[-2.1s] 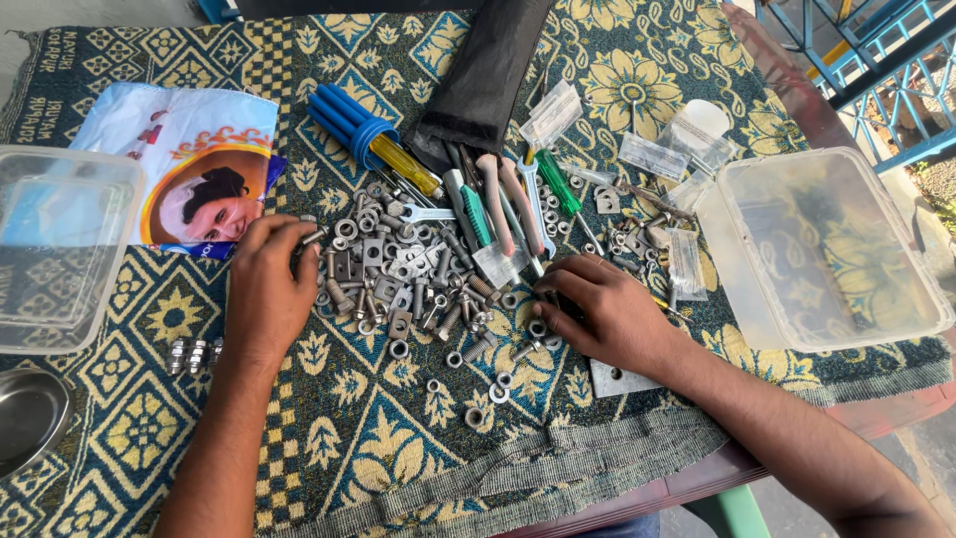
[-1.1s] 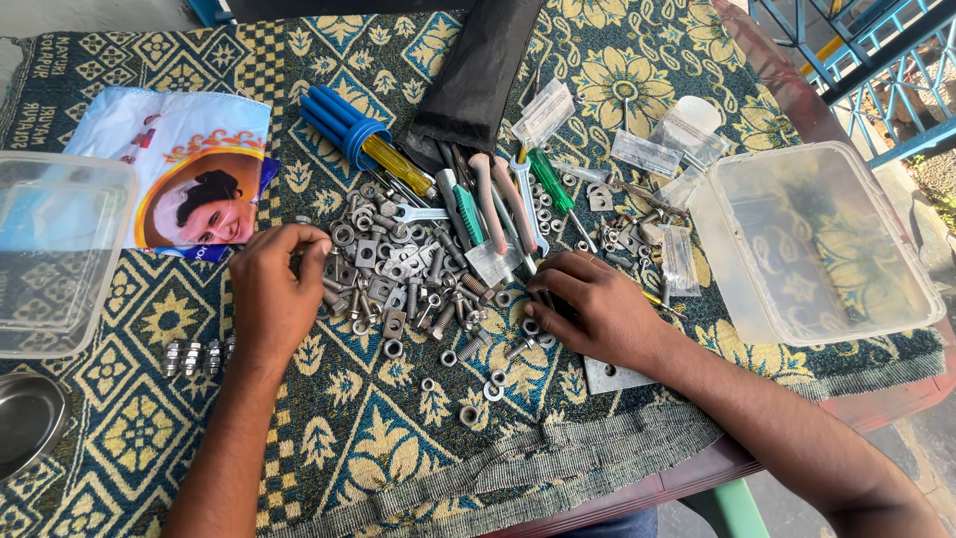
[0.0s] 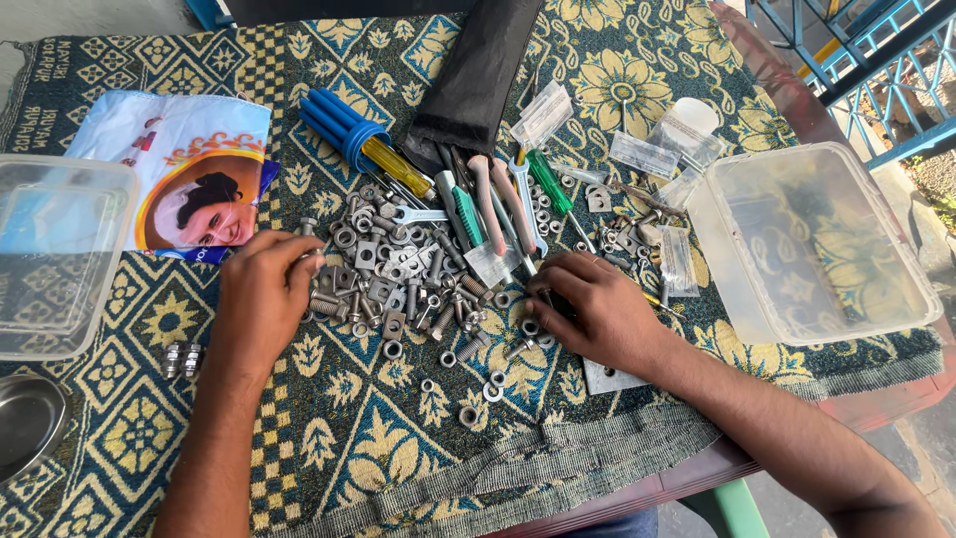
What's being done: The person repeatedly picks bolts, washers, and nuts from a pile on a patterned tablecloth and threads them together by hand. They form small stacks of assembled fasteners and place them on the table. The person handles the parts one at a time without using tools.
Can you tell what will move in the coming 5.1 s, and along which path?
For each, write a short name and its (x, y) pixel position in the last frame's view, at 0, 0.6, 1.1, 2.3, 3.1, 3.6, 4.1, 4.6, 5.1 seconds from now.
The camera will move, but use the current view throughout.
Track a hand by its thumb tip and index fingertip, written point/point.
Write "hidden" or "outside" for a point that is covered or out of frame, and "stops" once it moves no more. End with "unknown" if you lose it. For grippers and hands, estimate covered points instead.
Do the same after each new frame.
steel bolt for nut stack: hidden (510, 366) (485, 348) (516, 372) (497, 360) (498, 368) (505, 368) (501, 377) (512, 371)
steel hex nut: hidden (513, 384) (509, 341) (529, 369) (510, 355) (508, 363) stops
left hand: (320, 258)/(320, 241) (513, 366)/(511, 346) (482, 363)/(489, 342) (503, 393)/(504, 377) (493, 378)/(488, 362) (492, 381)/(490, 361) (491, 383)/(488, 362) (501, 391)/(490, 373) (495, 388)/(502, 368)
right hand: (533, 306)/(534, 286) (516, 378)/(489, 371) (522, 348)/(503, 334) (524, 368)/(536, 362) (540, 356)/(546, 308) (524, 373)/(543, 354) (524, 383)/(542, 363) (524, 388)/(522, 367) (522, 386)/(514, 353)

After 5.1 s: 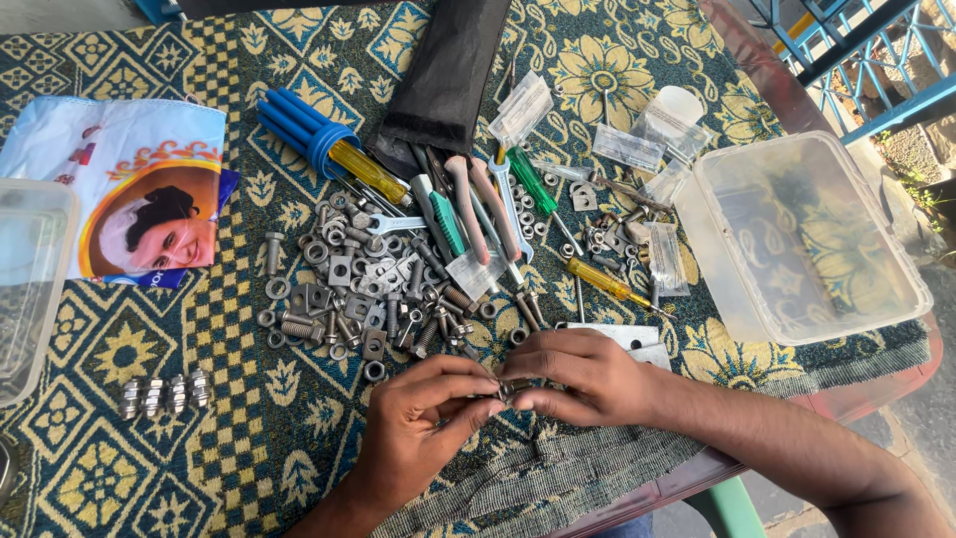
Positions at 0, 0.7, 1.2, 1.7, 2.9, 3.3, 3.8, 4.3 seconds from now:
steel bolt for nut stack: (506, 392) (505, 384) (500, 394) (509, 391) (498, 385) (497, 403) (492, 393) (352, 328)
steel hex nut: (503, 392) (499, 386) (504, 394) (506, 392) (499, 385) (501, 405) (497, 391) (346, 331)
left hand: (489, 409)/(495, 388) (485, 403)/(489, 384) (488, 407)/(492, 392) (489, 412)/(493, 397) (488, 399)/(487, 370) (489, 419)/(490, 402) (494, 429)/(488, 383) (353, 340)/(342, 320)
right hand: (518, 408)/(508, 374) (521, 409)/(525, 354) (518, 405)/(512, 384) (516, 422)/(504, 385) (517, 398)/(503, 370) (519, 417)/(495, 400) (511, 405)/(502, 399) (482, 362)/(480, 334)

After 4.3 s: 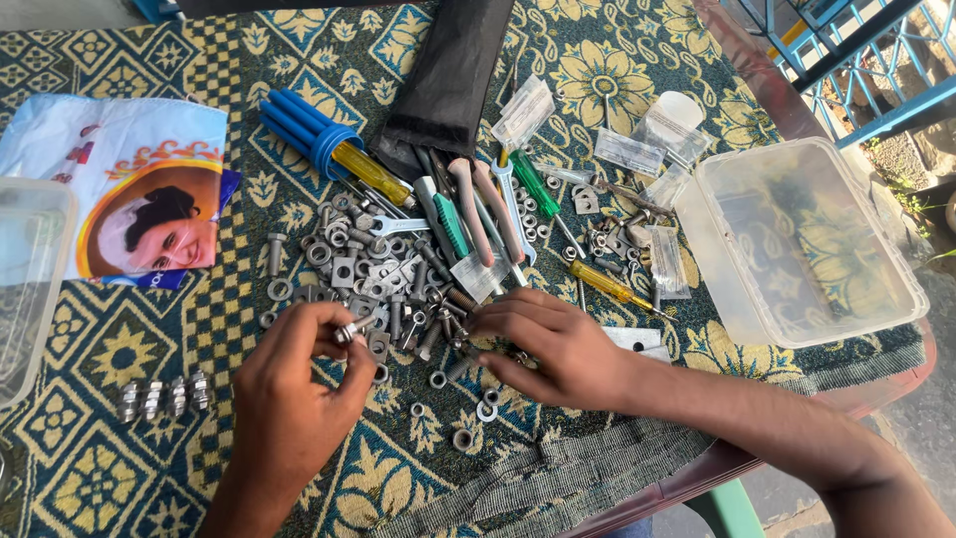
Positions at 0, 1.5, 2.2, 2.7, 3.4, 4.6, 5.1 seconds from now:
steel bolt for nut stack: (354, 329) (483, 395) (444, 356) (471, 381) (468, 381) (479, 390) (481, 391)
steel hex nut: (348, 332) (478, 398) (438, 361) (466, 385) (459, 386) (473, 395) (475, 394)
steel hex nut: hidden hidden hidden (489, 362) (487, 377) (492, 384) (488, 388)
left hand: (355, 341)/(344, 321) (475, 414)/(468, 394) (444, 376)/(432, 353) (471, 401)/(458, 381) (459, 400)/(453, 383) (473, 406)/(465, 388) (476, 405)/(468, 387)
right hand: (485, 362)/(483, 335) (511, 372)/(496, 357) (486, 405)/(467, 383) (508, 374)/(503, 353) (496, 388)/(484, 369) (538, 338)/(521, 314) (518, 401)/(523, 347)

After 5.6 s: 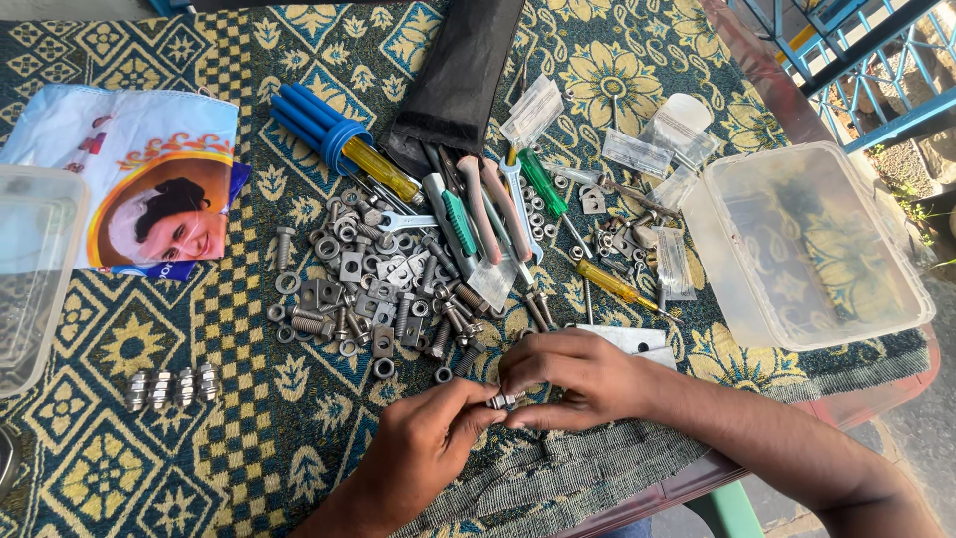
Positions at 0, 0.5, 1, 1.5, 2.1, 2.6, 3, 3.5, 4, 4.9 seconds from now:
steel bolt for nut stack: (502, 400) (500, 393) (502, 414) (404, 355) (434, 336) (472, 365) (473, 372) (474, 369) (480, 368) (481, 377)
steel hex nut: (500, 400) (501, 393) (507, 413) (405, 353) (437, 334) hidden hidden hidden hidden hidden
steel hex nut: hidden hidden hidden hidden (462, 318) (495, 355) (495, 367) (494, 364) (496, 363) (492, 373)
left hand: (495, 415)/(488, 398) (492, 413)/(482, 399) (494, 431)/(487, 424) (409, 367)/(385, 345) (439, 353)/(429, 324) (476, 382)/(472, 353) (477, 388)/(473, 361) (476, 385)/(474, 359) (479, 385)/(477, 360) (482, 392)/(475, 370)
right hand: (520, 427)/(519, 388) (517, 405)/(504, 381) (513, 424)/(507, 408) (457, 351)/(446, 318) (474, 311)/(455, 308) (508, 363)/(495, 345) (509, 377)/(499, 354) (508, 382)/(501, 356) (516, 385)/(512, 337) (507, 386)/(499, 363)

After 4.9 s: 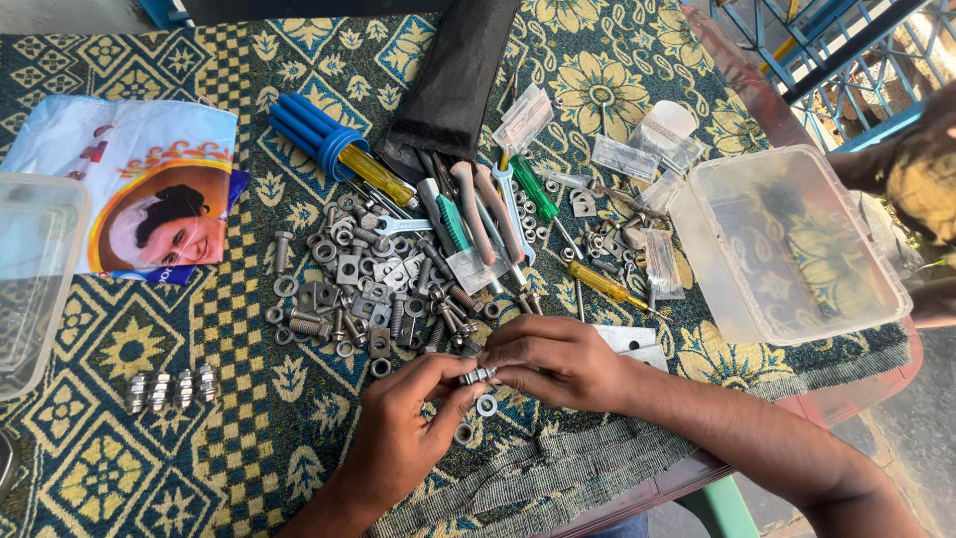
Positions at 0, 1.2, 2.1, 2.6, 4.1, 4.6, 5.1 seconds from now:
steel bolt for nut stack: (476, 375) (108, 380) (115, 383) stops
steel hex bolt: hidden (302, 322) (302, 322) (302, 322) (463, 381) (465, 364) (473, 374)
left hand: (477, 391)/(470, 369) (110, 380)/(87, 382) (146, 333)/(132, 307) (281, 335)/(276, 306) (465, 398)/(464, 367) (461, 390)/(463, 353) (465, 393)/(471, 369)
right hand: (502, 385)/(494, 361) (489, 378)/(478, 365) (485, 386)/(476, 374) (485, 392)/(476, 374) (492, 396)/(474, 380) (496, 365)/(482, 337) (503, 379)/(482, 357)

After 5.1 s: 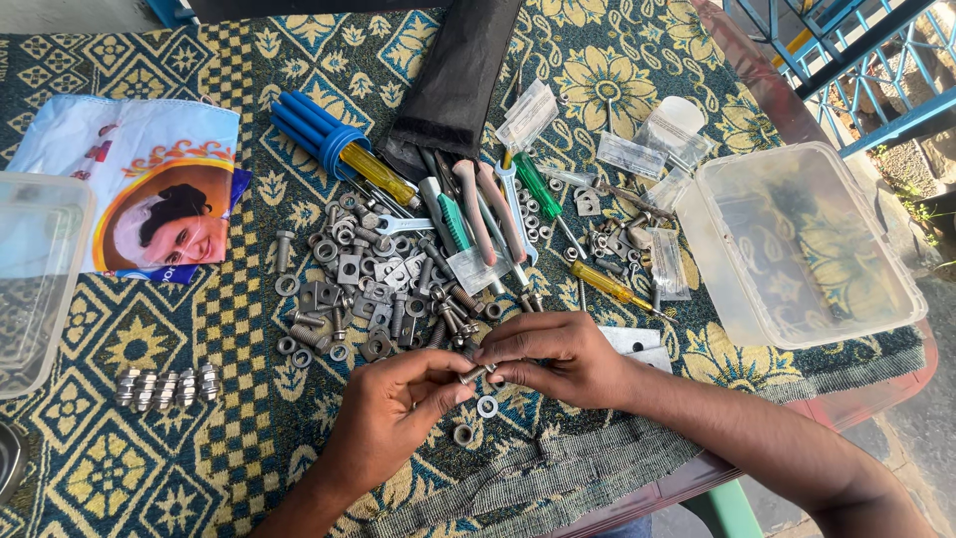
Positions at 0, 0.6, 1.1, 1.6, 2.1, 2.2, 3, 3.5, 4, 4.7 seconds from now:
steel hex bolt: (472, 374) (470, 365) (449, 354) (456, 357) (466, 363) (470, 366) (474, 366) (483, 377) (475, 369) (469, 367)
small steel nut: hidden hidden hidden (492, 339) (487, 360) (488, 361) (492, 365) (498, 371) (492, 365) (490, 364)
left hand: (464, 393)/(471, 369) (461, 386)/(463, 363) (440, 369)/(442, 345) (448, 372)/(450, 349) (458, 382)/(461, 357) (462, 384)/(465, 361) (454, 376)/(467, 366) (474, 397)/(479, 377) (466, 386)/(471, 367) (462, 388)/(462, 358)
right hand: (501, 379)/(481, 357) (494, 371)/(488, 337) (497, 453)/(473, 436) (505, 342)/(480, 342) (491, 376)/(490, 352) (495, 374)/(490, 357) (498, 382)/(496, 358) (502, 358)/(490, 352) (496, 382)/(486, 356) (506, 377)/(505, 351)

